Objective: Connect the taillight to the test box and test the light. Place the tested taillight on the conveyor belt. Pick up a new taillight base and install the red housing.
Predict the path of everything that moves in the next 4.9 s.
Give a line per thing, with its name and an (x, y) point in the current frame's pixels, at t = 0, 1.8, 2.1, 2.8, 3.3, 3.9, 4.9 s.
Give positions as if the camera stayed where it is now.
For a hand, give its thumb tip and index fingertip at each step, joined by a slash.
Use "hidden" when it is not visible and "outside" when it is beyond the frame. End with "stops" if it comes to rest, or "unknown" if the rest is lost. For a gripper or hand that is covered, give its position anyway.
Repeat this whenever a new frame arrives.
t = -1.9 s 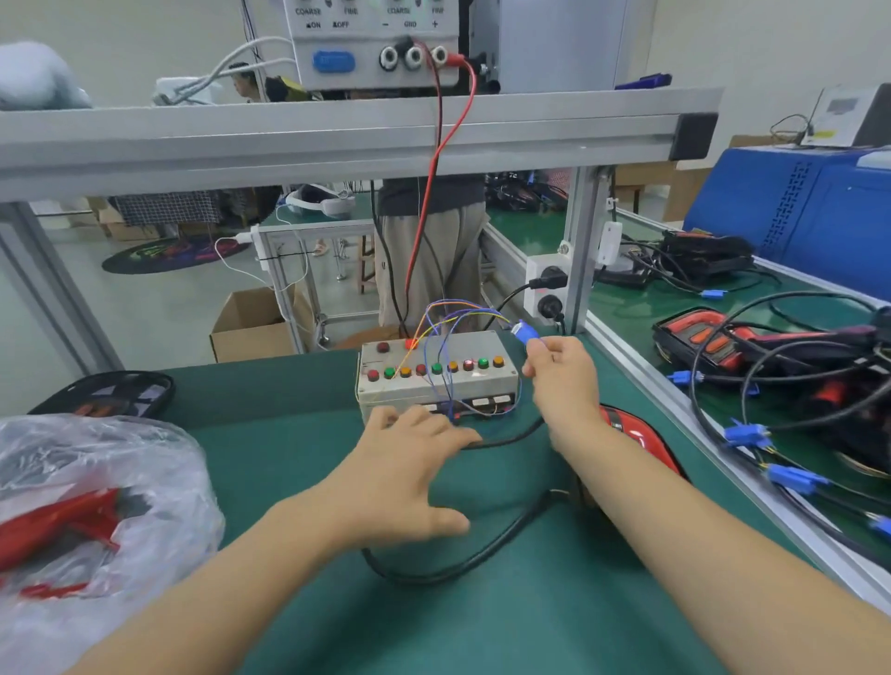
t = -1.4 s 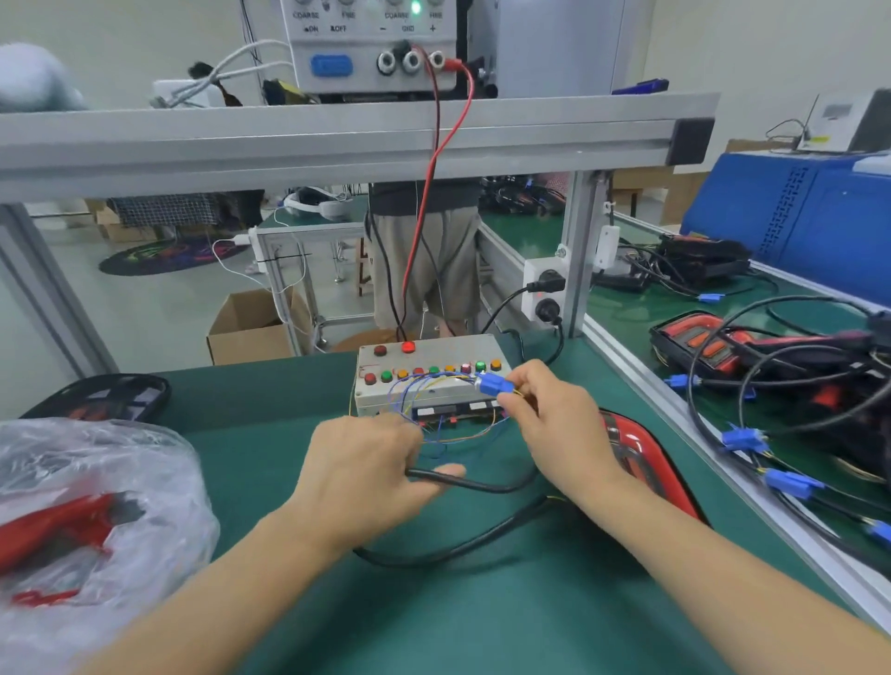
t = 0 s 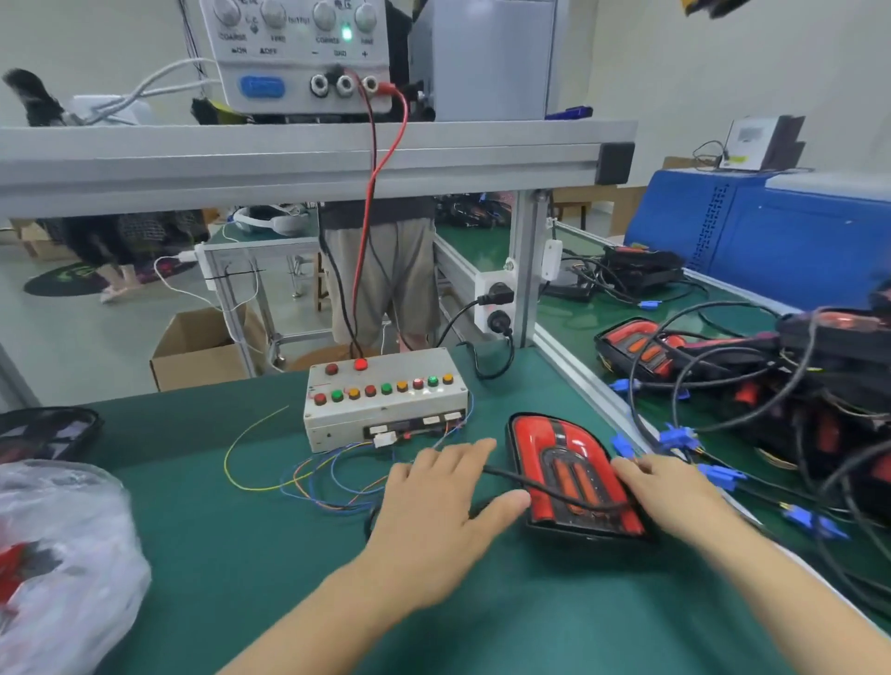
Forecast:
red and black assembled taillight: (574, 476) hidden (673, 337) stops
black taillight base with cable: (42, 431) (42, 431) (42, 431) (9, 446) (119, 378) (456, 464) (551, 475)

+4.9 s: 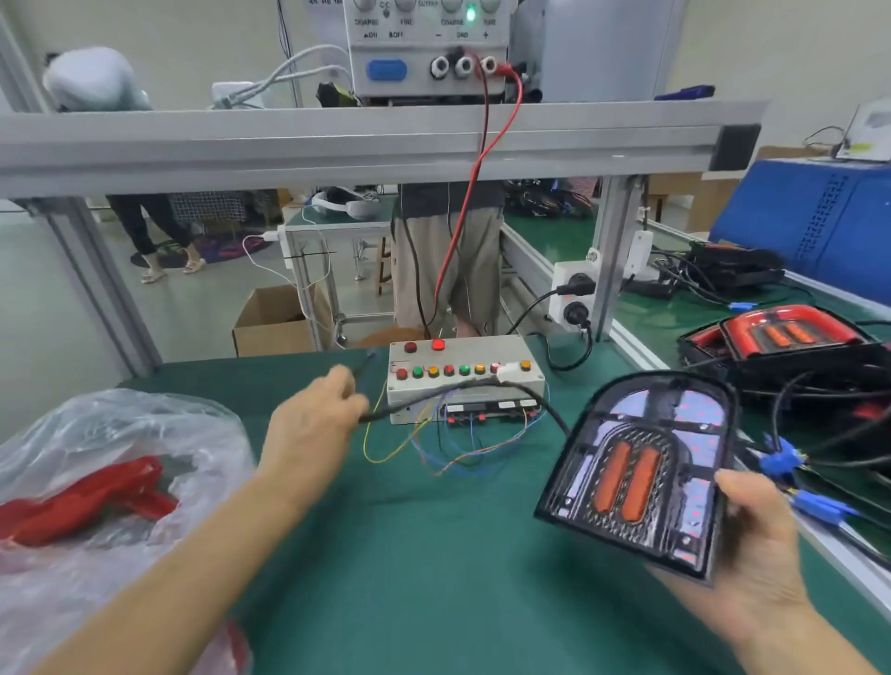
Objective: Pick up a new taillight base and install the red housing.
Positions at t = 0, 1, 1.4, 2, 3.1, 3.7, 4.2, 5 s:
black taillight base with cable: (643, 469) (563, 491) (559, 492) (559, 491) (566, 493) (562, 503) (569, 504) (560, 495)
curved red housing piece: (91, 494) (91, 494) (67, 507) (242, 347) (604, 459) (595, 453) (605, 459) (595, 451)
right hand: (678, 461)/(613, 424) (584, 469)/(591, 501) (585, 465)/(608, 498) (571, 434)/(562, 405) (622, 500)/(614, 485) (601, 504)/(589, 458) (608, 520)/(587, 515) (596, 508)/(577, 503)

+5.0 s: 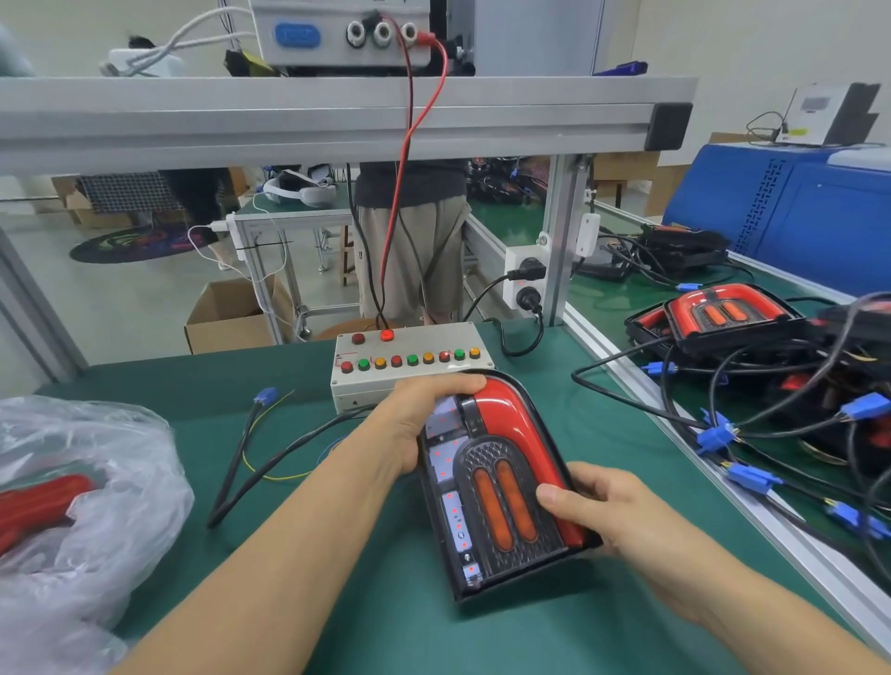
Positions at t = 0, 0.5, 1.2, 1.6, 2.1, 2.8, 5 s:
black taillight base with cable: (501, 484) (520, 484) (490, 463) (503, 478) (491, 488) (497, 490) hidden
curved red housing piece: (530, 438) (552, 445) (518, 419) (528, 433) (521, 439) (526, 443) hidden
left hand: (489, 390)/(486, 395) (508, 385)/(511, 386) (463, 357)/(468, 365) (464, 363)/(474, 377) (475, 375)/(476, 389) (480, 390)/(477, 392) unknown
right hand: (535, 495)/(519, 491) (498, 394)/(498, 397) (531, 479)/(537, 454) (555, 485)/(545, 453) (540, 505)/(528, 457) (547, 512)/(522, 488) unknown

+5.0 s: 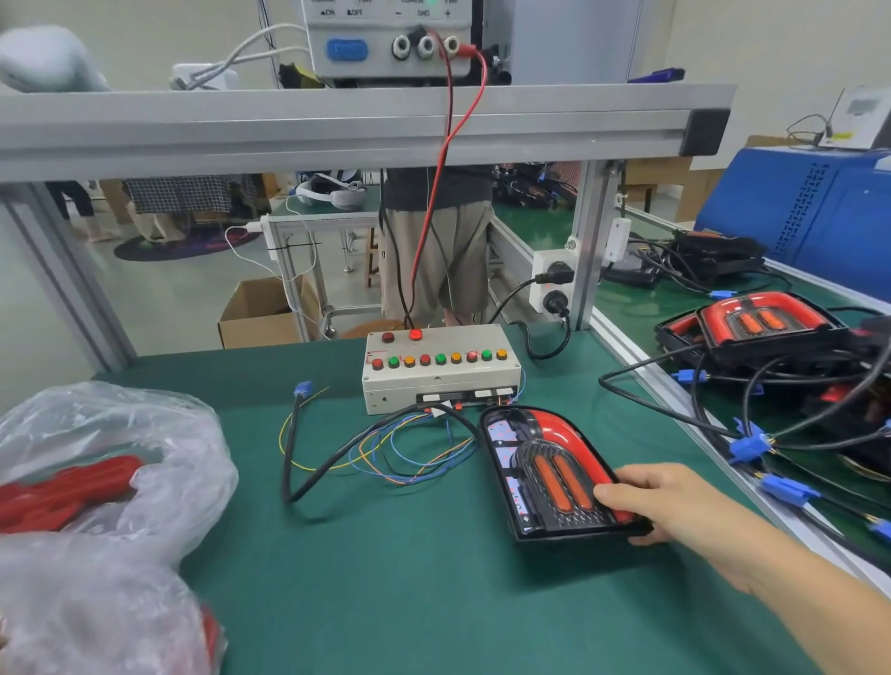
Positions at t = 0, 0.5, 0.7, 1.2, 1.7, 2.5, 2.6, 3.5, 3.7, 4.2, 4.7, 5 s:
black taillight base with cable: hidden (553, 473) (553, 473) (553, 473) (559, 478) (555, 468) (554, 469) (533, 444) (555, 446) (559, 454) (567, 448) (565, 431)
curved red housing piece: hidden (566, 435) (566, 435) (566, 435) (576, 446) (580, 430) (578, 430) (563, 398) (585, 401) (590, 408) (601, 404) (604, 403)
curved red housing piece: hidden hidden hidden (451, 416) (589, 412) (513, 453) (510, 453) (497, 452) (512, 454) (512, 459) (519, 452) (511, 428)

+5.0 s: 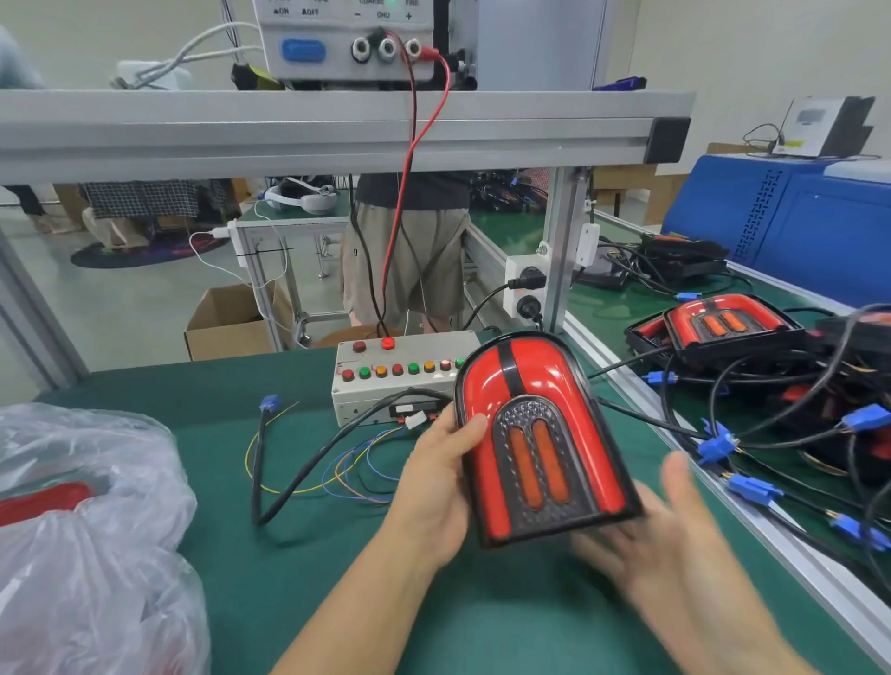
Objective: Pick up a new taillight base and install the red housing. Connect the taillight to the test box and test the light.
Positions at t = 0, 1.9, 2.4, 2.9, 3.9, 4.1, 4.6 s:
black taillight base with cable: (540, 440) hidden hidden (609, 464) stops
curved red housing piece: (578, 411) hidden hidden (627, 439) (611, 435) (611, 435) hidden
curved red housing piece: (486, 438) hidden hidden (566, 464) (569, 460) (569, 460) hidden
colored test wires with white connector: (365, 468) (365, 468) (365, 468) (365, 468) (365, 468) (413, 461) (381, 459)
left hand: (495, 420)/(506, 398) (442, 483)/(472, 451) (407, 434)/(401, 461) (270, 450)/(263, 446) (349, 382)/(367, 358) (384, 423)/(397, 414) (381, 401)/(409, 393)

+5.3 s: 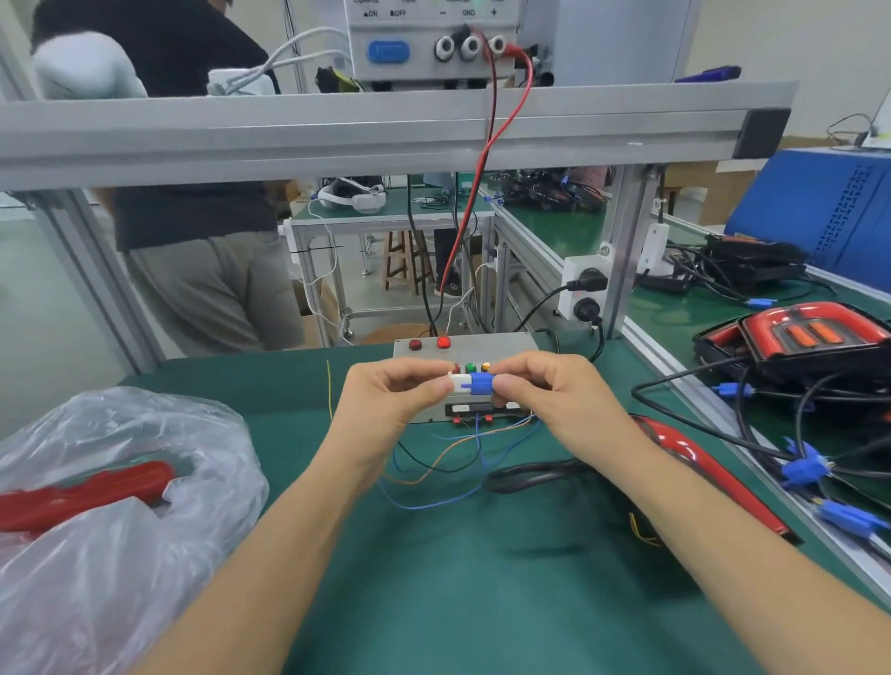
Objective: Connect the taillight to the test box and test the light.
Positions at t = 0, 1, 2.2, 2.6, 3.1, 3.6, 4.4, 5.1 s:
black taillight base with cable: (703, 480) (687, 481) (639, 431) (640, 433) (641, 431) (635, 430) (648, 430) (653, 429)
curved red housing piece: hidden (707, 456) (678, 416) (681, 418) (680, 416) (675, 411) (689, 415) (698, 416)
curved red housing piece: hidden (652, 473) (582, 423) (583, 424) (584, 421) (583, 426) (584, 422) (589, 417)
colored test wires with white connector: (439, 459) (437, 483) (472, 486) stops
left hand: (451, 385)/(455, 367) (375, 441)/(405, 416) (399, 403)/(403, 359) (392, 403)/(404, 363) (390, 402)/(407, 365) (528, 361)/(517, 345) (546, 373)/(516, 360) (540, 366)/(514, 360)
right hand: (493, 380)/(483, 378) (683, 435)/(720, 458) (691, 412)/(629, 426) (698, 412)/(634, 420) (700, 415)/(635, 423) (694, 417)/(636, 431) (694, 414)/(637, 426) (706, 416)/(642, 424)

